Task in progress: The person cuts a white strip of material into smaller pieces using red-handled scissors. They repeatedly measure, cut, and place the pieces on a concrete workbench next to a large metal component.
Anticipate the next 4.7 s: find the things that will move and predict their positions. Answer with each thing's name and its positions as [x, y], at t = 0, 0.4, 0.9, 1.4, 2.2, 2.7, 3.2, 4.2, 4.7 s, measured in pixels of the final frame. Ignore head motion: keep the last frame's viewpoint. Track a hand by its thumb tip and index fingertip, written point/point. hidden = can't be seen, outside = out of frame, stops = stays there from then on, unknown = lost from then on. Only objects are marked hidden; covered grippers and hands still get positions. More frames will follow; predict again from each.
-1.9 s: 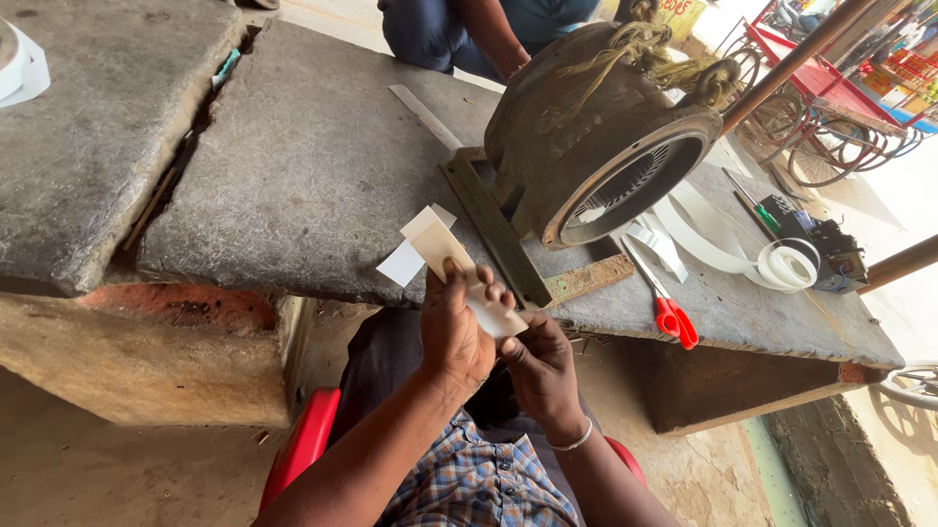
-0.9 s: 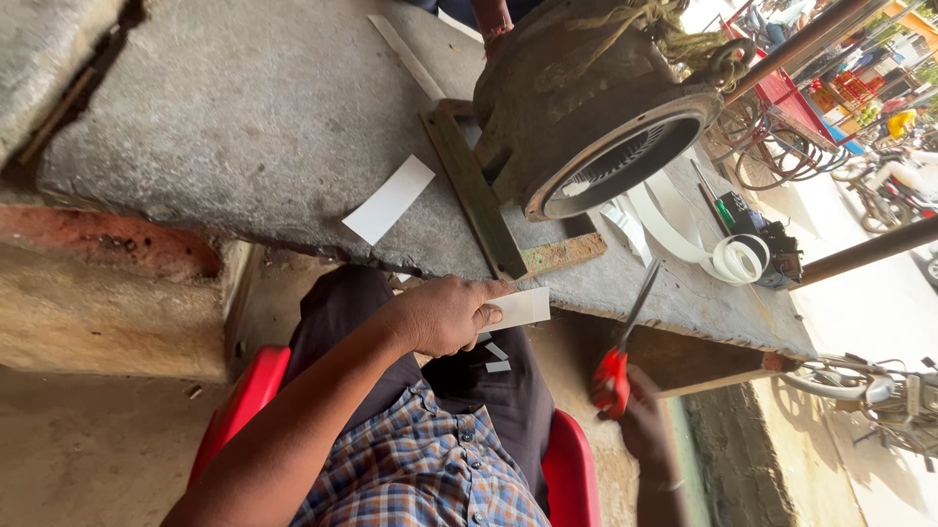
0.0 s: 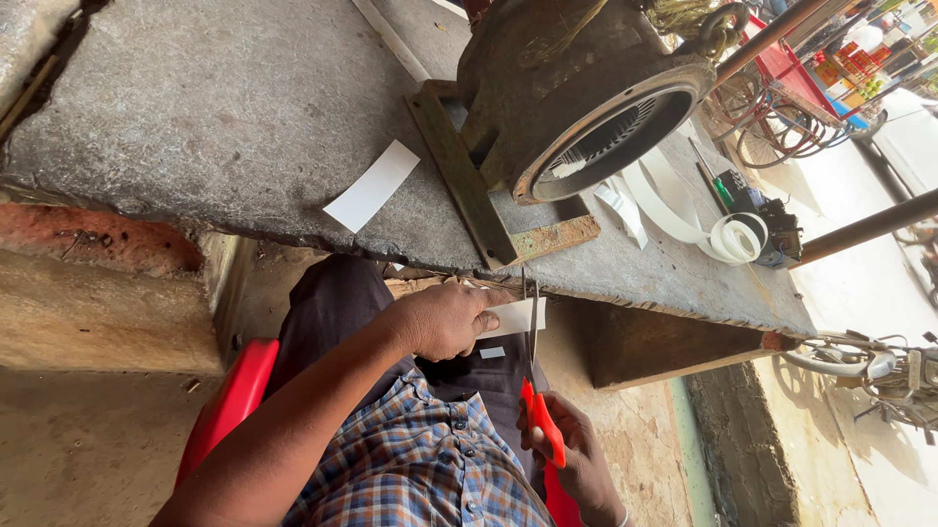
red-handled scissors: [533, 392] [535, 390] [535, 385] [631, 315] [628, 271] stops
short white strip piece: [501, 319] [504, 320] [500, 326] [489, 327] [514, 302] [438, 199] [286, 133] [435, 216] [433, 215]
short white strip piece: [533, 313] [536, 316] hidden hidden [509, 348] [656, 210] [621, 209] stops
short white strip piece: [371, 186] [371, 186] [371, 186] [371, 186] [371, 186] [371, 186] [371, 186] [431, 190] [433, 215]
left hand: [499, 322]/[514, 301] [498, 322]/[507, 297] [496, 330]/[508, 312] [495, 328]/[505, 310] [516, 313]/[522, 290] [446, 188]/[443, 177] [299, 123]/[281, 98] [442, 201]/[445, 192] [442, 206]/[464, 189]
right hand: [529, 429]/[522, 410] [532, 429]/[522, 411] [527, 427]/[524, 411] [618, 345]/[628, 339] [553, 321]/[554, 285] [668, 239]/[669, 228] [380, 287]/[393, 211] [455, 289]/[462, 272] [480, 285]/[484, 263]

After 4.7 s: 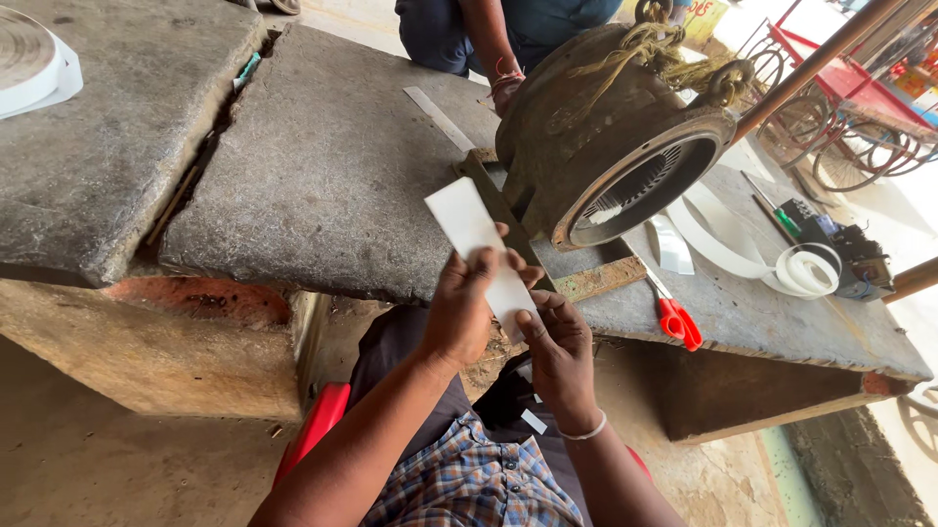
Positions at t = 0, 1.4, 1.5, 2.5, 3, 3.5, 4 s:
red-handled scissors: [667, 303] [665, 280] [661, 289] [585, 428] [583, 427] [583, 432] [687, 339]
short white strip piece: [482, 259] [545, 313] [546, 331] [546, 359] [551, 360] [547, 370] [548, 372]
short white strip piece: [482, 259] [532, 311] [532, 330] [560, 361] [564, 365] [549, 379] [538, 382]
left hand: [488, 251]/[506, 235] [540, 321]/[543, 298] [536, 337]/[538, 314] [533, 360]/[554, 328] [541, 362]/[561, 333] [540, 370]/[558, 347] [548, 373]/[550, 353]
right hand: [528, 318]/[530, 298] [667, 295]/[677, 291] [665, 312]/[674, 309] [596, 476]/[580, 450] [597, 475]/[579, 451] [590, 470]/[580, 449] [685, 361]/[690, 358]

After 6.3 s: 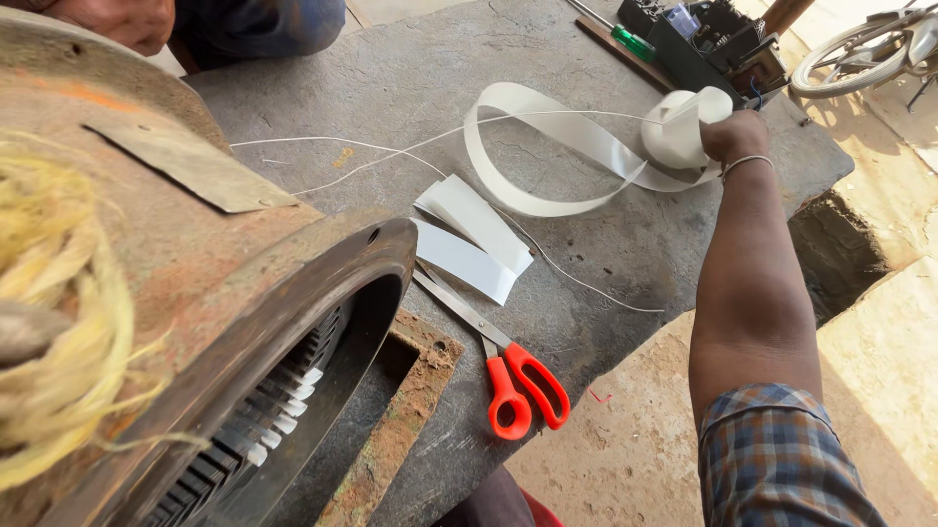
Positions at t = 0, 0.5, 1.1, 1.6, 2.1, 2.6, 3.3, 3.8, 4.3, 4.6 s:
small roll of white strip: [680, 129] outside outside outside hidden hidden outside outside outside outside
short white strip piece: hidden hidden hidden hidden [697, 81] [184, 350] outside outside outside outside
right hand: [690, 122]/[722, 119] outside outside outside outside unknown

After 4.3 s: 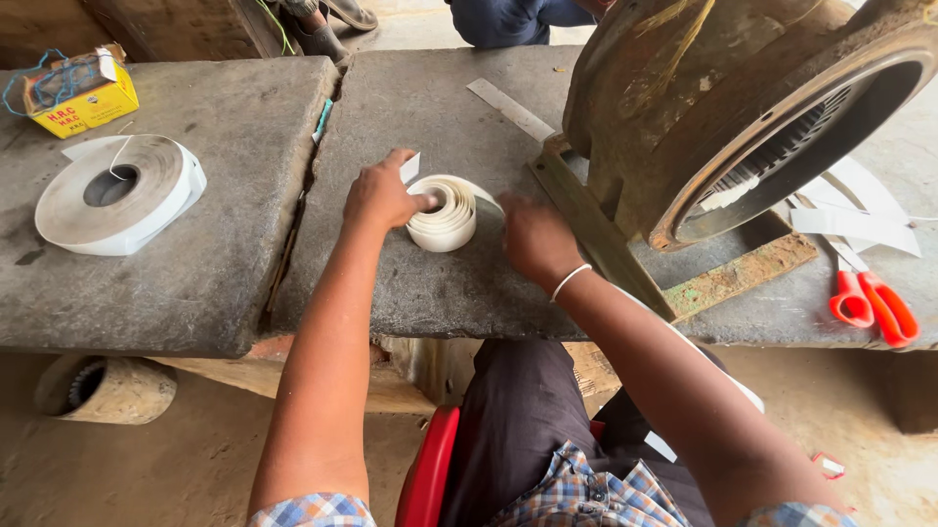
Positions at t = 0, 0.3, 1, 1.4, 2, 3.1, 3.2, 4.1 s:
small roll of white strip: [440, 212] [391, 217] [378, 216] stops
short white strip piece: [409, 167] [371, 171] [409, 170] [652, 426] [653, 368] [635, 390] [636, 400] [591, 371]
left hand: [433, 201]/[408, 155] [384, 193]/[368, 155] [422, 204]/[409, 171] [662, 473]/[679, 430] [658, 367]/[673, 335] [648, 359]/[675, 345] [657, 366]/[681, 354] [585, 344]/[603, 326]
right hand: [509, 228]/[501, 198] [618, 349]/[598, 302] outside [641, 436]/[646, 405] [658, 430]/[663, 390] [684, 446]/[719, 399] [703, 433]/[717, 382] [656, 418]/[645, 405]

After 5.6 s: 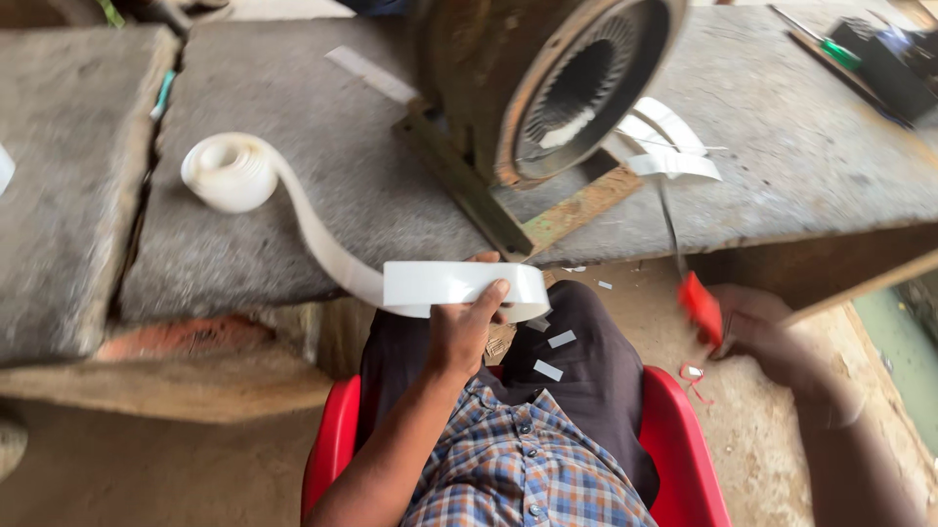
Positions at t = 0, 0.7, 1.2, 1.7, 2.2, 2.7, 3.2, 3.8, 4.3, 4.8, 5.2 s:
red-handled scissors: [687, 281] [521, 356] [522, 357] [523, 359] [544, 349] [700, 234] [691, 208] stops
short white strip piece: [451, 284] [448, 290] [448, 291] [446, 291] [455, 295] [490, 290] [495, 294] [440, 278] [428, 275] [428, 273] [503, 258]
short white strip piece: hidden hidden hidden hidden hidden [548, 295] [593, 207] [817, 101] [785, 66] hidden hidden
left hand: [501, 285]/[495, 260] [495, 281]/[486, 260] [496, 282]/[486, 261] [497, 284]/[488, 263] [505, 287]/[499, 264] [530, 298]/[535, 293] [541, 305]/[538, 284] [489, 276]/[492, 260] [471, 271]/[483, 258] [472, 270]/[480, 258] [506, 281]/[510, 274]
right hand: [694, 320]/[677, 307] [545, 385]/[515, 392] [537, 388]/[517, 392] [530, 389]/[520, 404] [559, 378]/[545, 376] [716, 254]/[723, 253] [661, 244]/[652, 238] [824, 123]/[851, 97] [789, 113]/[796, 93] [713, 121]/[720, 99] [594, 348]/[563, 332]

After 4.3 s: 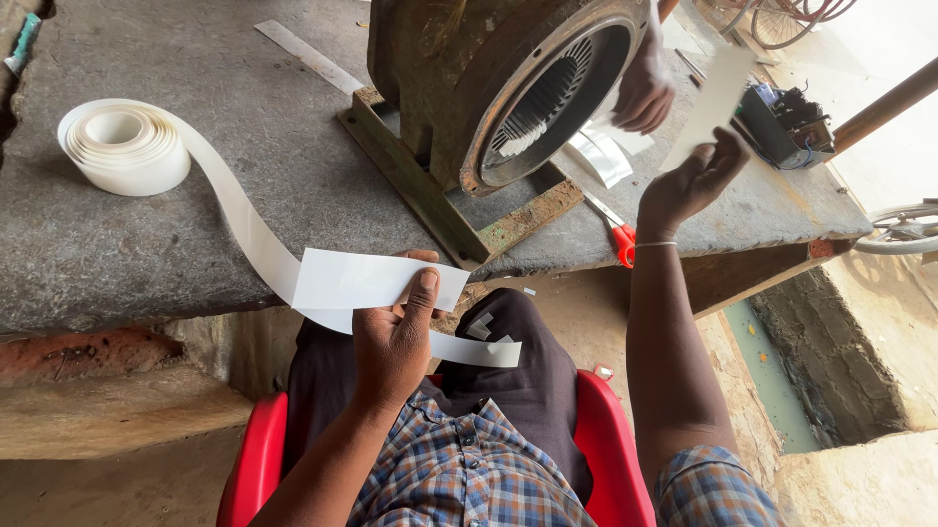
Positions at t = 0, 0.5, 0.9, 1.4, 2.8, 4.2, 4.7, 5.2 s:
red-handled scissors: [619, 228] [619, 228] [619, 228] [619, 228] [619, 228] [622, 226] [556, 377] [460, 373]
short white strip piece: [380, 281] [380, 279] [459, 266] [513, 306] [463, 333] [349, 272] [356, 292] [376, 300]
left hand: [430, 279]/[440, 266] [432, 279]/[437, 265] [463, 290]/[464, 283] [504, 325]/[493, 311] [476, 300]/[492, 290] [411, 273]/[401, 244] [411, 283]/[399, 259] [424, 286]/[415, 261]
right hand: [708, 152]/[717, 135] [645, 150]/[653, 131] [528, 357]/[500, 342] [560, 286]/[562, 265] [449, 324]/[460, 267] [628, 252]/[642, 248] [587, 406]/[560, 386] [476, 412]/[457, 408]

